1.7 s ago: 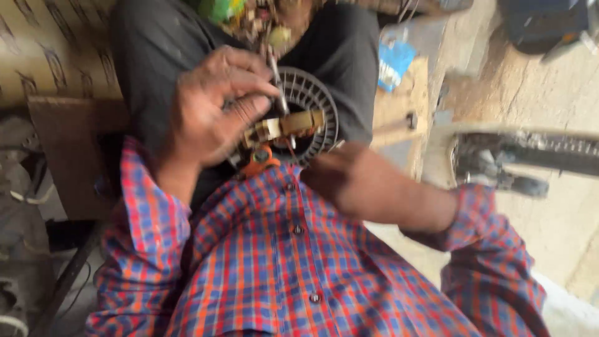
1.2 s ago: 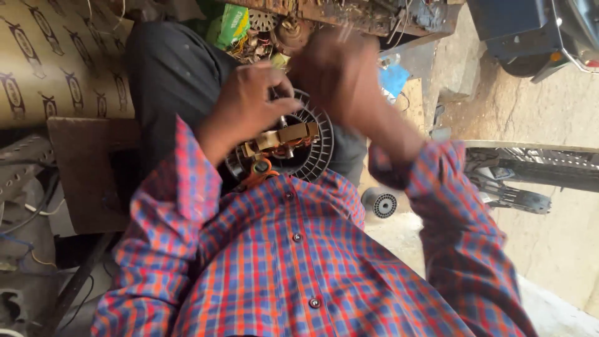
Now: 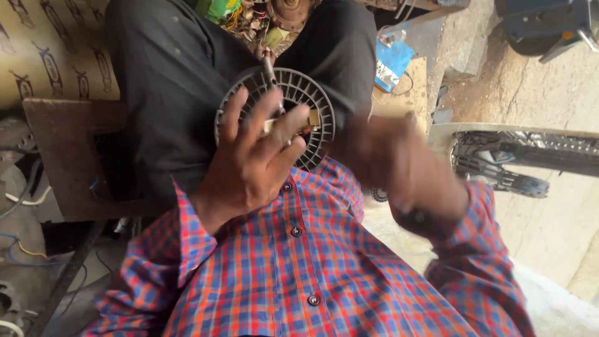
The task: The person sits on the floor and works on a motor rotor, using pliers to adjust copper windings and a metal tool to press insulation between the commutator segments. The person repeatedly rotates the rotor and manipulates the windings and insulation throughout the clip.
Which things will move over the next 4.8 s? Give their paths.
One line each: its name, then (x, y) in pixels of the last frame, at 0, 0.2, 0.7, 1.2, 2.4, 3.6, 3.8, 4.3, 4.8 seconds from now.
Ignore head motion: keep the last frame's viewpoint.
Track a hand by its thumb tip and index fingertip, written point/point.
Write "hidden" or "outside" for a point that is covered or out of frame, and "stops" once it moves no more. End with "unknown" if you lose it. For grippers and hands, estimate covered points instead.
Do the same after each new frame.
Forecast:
motor rotor with copper windings and shaft: (285, 124) (287, 125) (283, 123) (284, 125) (302, 121) (294, 118) (289, 120) (295, 118) (351, 176)
left hand: (291, 149)/(294, 139) (291, 143)/(288, 139) (269, 111)/(276, 103) (286, 137)/(273, 86) (302, 144)/(296, 139) (290, 148)/(309, 133) (298, 146)/(294, 139) (293, 130)/(289, 77) (361, 164)/(362, 122)
right hand: (332, 151)/(341, 143) (299, 59)/(302, 56) (318, 181)/(303, 168) (307, 52)/(309, 51) (318, 61)/(320, 57) (375, 135)/(375, 134) (351, 112)/(352, 111) (339, 49)/(332, 56) (394, 160)/(362, 150)

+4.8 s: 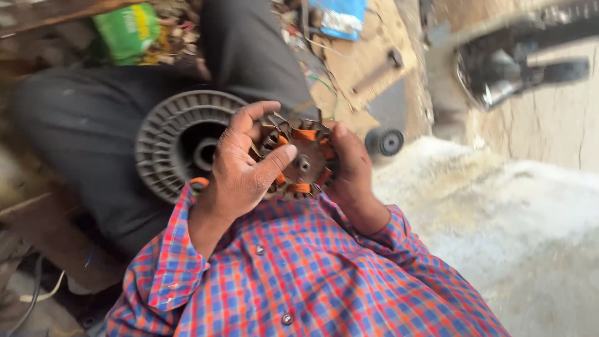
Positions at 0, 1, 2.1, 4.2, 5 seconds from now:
motor rotor with copper windings and shaft: (299, 159) (266, 160) (191, 134) (192, 166) (192, 166)
left hand: (295, 147)/(280, 100) (243, 170)/(228, 128) (186, 155)/(136, 114) unknown
right hand: (342, 123)/(309, 125) (312, 145)/(279, 131) (235, 128)/(221, 102) (331, 154)/(315, 148) (291, 171)/(273, 173)

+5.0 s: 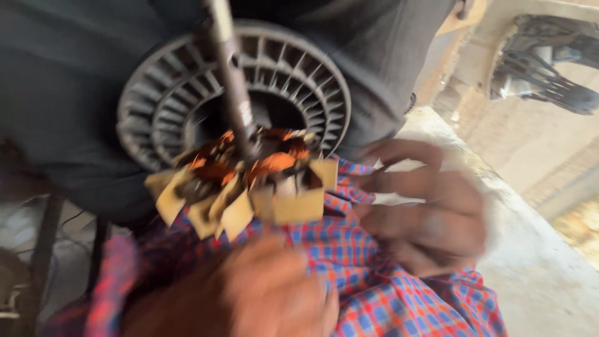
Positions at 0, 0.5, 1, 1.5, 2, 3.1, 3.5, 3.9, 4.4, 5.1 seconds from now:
motor rotor with copper windings and shaft: (248, 175) (246, 158) (250, 110) (247, 96) (251, 89) (251, 85) (251, 83) (252, 88) (253, 95) (308, 134)
left hand: (302, 324)/(305, 306) (279, 227)/(277, 231) (265, 165)/(267, 159) (272, 140)/(261, 140) (279, 139)/(263, 137) (279, 136)/(264, 133) (274, 139)/(265, 135) (282, 150)/(272, 147) (274, 146)/(264, 150) (293, 163)/(357, 52)
right hand: (385, 229)/(363, 227) (330, 178)/(329, 172) (369, 171)/(368, 150) (352, 280)/(393, 173) (293, 226)/(285, 181) (318, 202)/(398, 141) (313, 200)/(361, 154) (300, 169)/(312, 156) (281, 60)/(291, 46) (322, 213)/(354, 148)

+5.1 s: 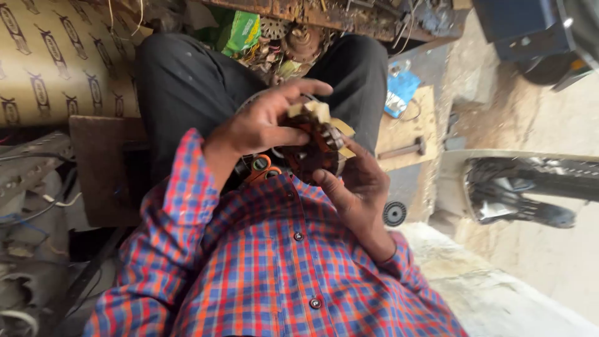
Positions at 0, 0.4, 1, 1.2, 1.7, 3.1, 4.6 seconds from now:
motor rotor with copper windings and shaft: (314, 142) (327, 157) (333, 162) (352, 169) (326, 173) (299, 147) (308, 138)
orange-handled scissors: (260, 170) hidden hidden hidden hidden (262, 172) (335, 142)
left hand: (305, 144)/(329, 89) (329, 158)/(333, 144) (333, 163)/(344, 129) (316, 177)/(328, 142) (296, 176)/(302, 146) (246, 173)/(248, 167) (315, 159)/(345, 150)
right hand: (322, 175)/(335, 137) (333, 173)/(339, 151) (353, 179)/(345, 155) (390, 181)/(372, 155) (362, 185)/(350, 158) (310, 190)/(332, 145) (330, 162)/(323, 145)

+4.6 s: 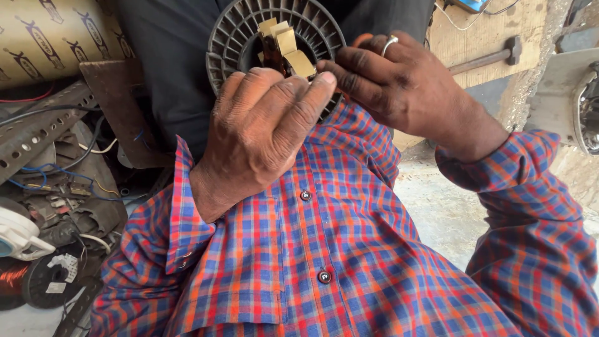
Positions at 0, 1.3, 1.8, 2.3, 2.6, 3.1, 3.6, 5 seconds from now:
motor rotor with copper windings and shaft: (285, 61) (288, 55) (293, 74) (293, 74) (316, 82) (303, 82) (303, 91) (298, 90)
orange-handled scissors: (348, 61) (342, 73) (370, 63) (411, 55) (394, 61) (377, 95) (346, 100) (406, 59)
left hand: (305, 91)/(335, 75) (318, 95)/(327, 80) unknown
right hand: (344, 90)/(329, 67) (357, 89)/(330, 71) (380, 90)/(366, 41) (409, 81)/(414, 35) (399, 82)/(392, 29) (385, 112)/(372, 76) (359, 119)/(339, 83) (405, 93)/(407, 40)

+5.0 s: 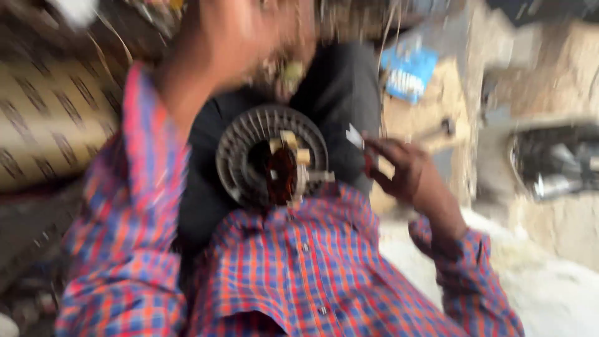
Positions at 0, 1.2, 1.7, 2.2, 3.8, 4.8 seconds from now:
motor rotor with copper windings and shaft: (287, 173) (298, 168) (294, 158) (292, 155) (289, 163) (297, 165)
orange-handled scissors: (363, 148) (352, 174) (338, 186) (334, 172) (359, 158) (356, 154)
right hand: (367, 170)/(362, 137) (358, 188)/(349, 161) (344, 195)/(334, 172) (332, 186)/(320, 169) (364, 175)/(357, 144) (366, 175)/(353, 140)

